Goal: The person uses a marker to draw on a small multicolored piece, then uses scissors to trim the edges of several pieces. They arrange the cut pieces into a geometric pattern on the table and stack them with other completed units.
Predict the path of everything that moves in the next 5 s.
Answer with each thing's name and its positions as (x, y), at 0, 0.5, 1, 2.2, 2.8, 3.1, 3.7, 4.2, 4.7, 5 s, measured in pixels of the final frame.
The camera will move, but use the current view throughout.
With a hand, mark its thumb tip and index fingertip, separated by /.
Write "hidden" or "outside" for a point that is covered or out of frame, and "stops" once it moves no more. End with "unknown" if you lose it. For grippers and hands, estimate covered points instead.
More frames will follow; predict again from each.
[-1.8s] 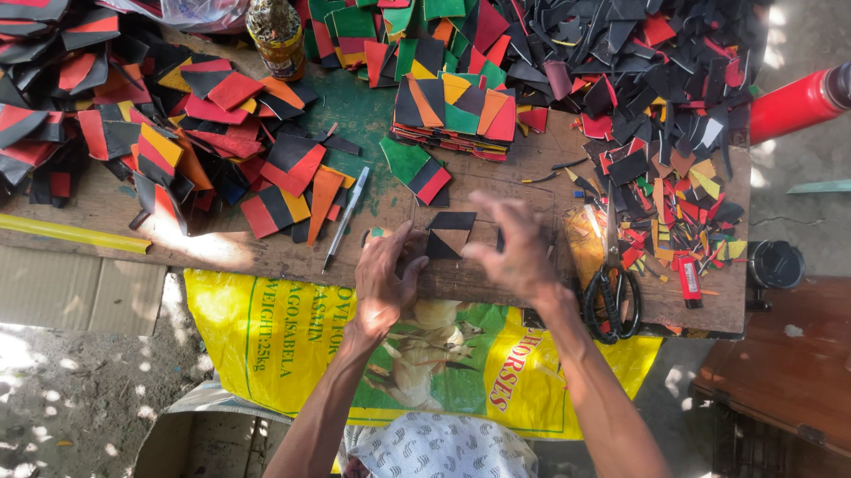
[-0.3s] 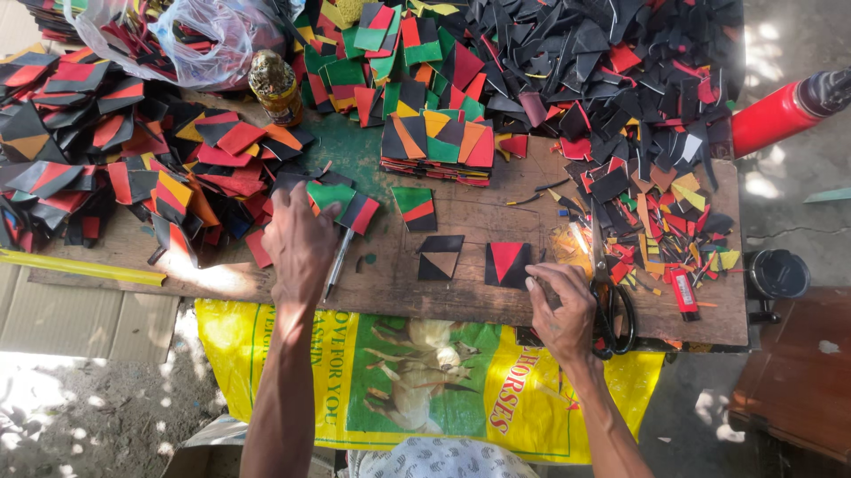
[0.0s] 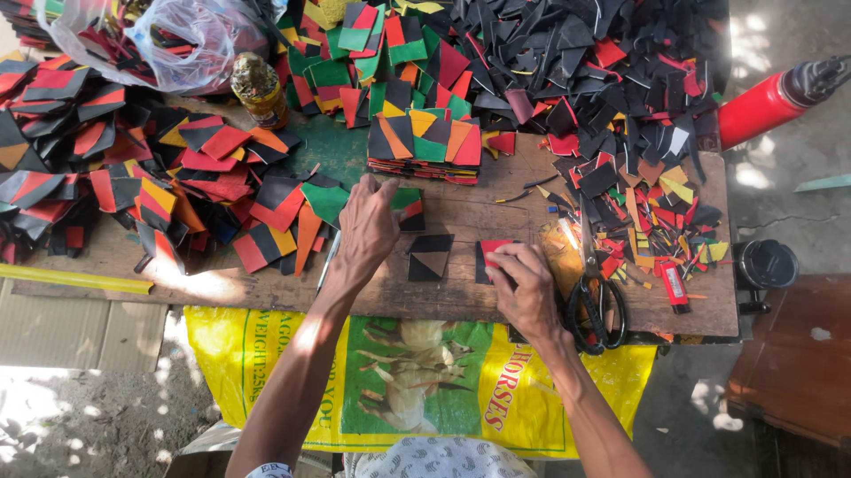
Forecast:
small green, red and black patch: (411, 208) (412, 210) (450, 260) (465, 265) (463, 266) (466, 265) (472, 268) (467, 265) stops
black patch with red triangle: (495, 260) (493, 261) (494, 258) (497, 258) (498, 260) (503, 260) (516, 266) (497, 267) stops
left hand: (399, 213)/(396, 180) (399, 210)/(395, 185) (441, 277)/(443, 281) (436, 283)/(441, 283) (435, 274)/(440, 255) (449, 289)/(458, 253) (458, 294)/(477, 245) (428, 290)/(437, 252) stops
right hand: (492, 269)/(491, 256) (486, 275)/(485, 256) (486, 273)/(485, 256) (497, 272)/(490, 255) (488, 281)/(488, 262) (505, 274)/(504, 248) (514, 291)/(509, 238) (472, 297)/(475, 257) (471, 292)/(470, 256) (468, 293)/(467, 258)

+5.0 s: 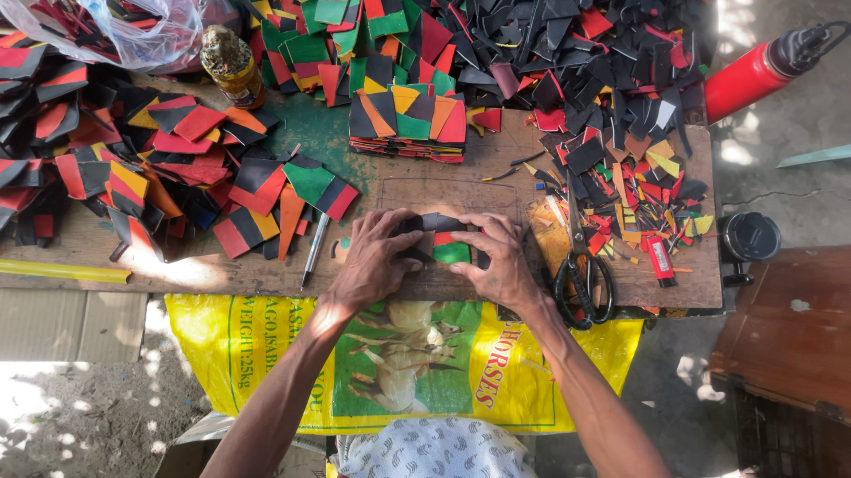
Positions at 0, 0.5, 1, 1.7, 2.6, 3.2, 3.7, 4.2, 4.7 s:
black patch with red triangle: (484, 250) (499, 247) (494, 243) (494, 243) (495, 245) (492, 233) stops
worn orange rectangular template: (549, 226) (549, 226) (549, 226) (549, 226) (549, 226) (556, 234) (555, 237) (647, 200) (438, 222)
left hand: (418, 271)/(423, 234) (448, 272)/(457, 241) (448, 271)/(458, 241) (448, 271)/(459, 241) (447, 271)/(459, 239) (376, 243)/(374, 215) (379, 251)/(380, 229) (393, 238)/(390, 212) (391, 217)/(385, 201)
right hand: (455, 273)/(454, 238) (496, 276)/(489, 242) (491, 269)/(481, 235) (490, 269)/(481, 235) (489, 266)/(479, 224) (568, 241)/(571, 217) (553, 236)/(574, 214) (648, 193)/(656, 169) (527, 230)/(526, 221)

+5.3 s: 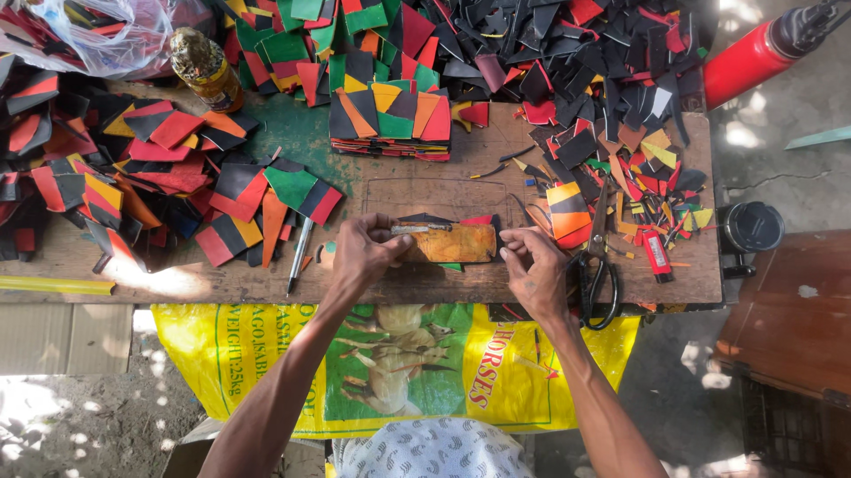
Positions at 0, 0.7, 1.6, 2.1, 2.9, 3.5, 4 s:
black patch with red triangle: (481, 222) (481, 222) (481, 222) (481, 222) (481, 222) (468, 216) (472, 241)
worn orange rectangular template: (449, 243) (445, 243) (439, 241) (432, 233) (519, 212) (505, 177) (505, 177)
left hand: (408, 236)/(398, 226) (366, 227)/(363, 218) (390, 246)/(379, 229) (388, 236)/(376, 221) (372, 227)/(368, 219) (362, 205)/(359, 201) (328, 4)/outside
right hand: (504, 252)/(505, 233) (502, 255)/(491, 238) (488, 261)/(485, 236) (477, 259)/(474, 225) (550, 246)/(561, 218) (460, 218)/(459, 202) (463, 188)/(461, 173)

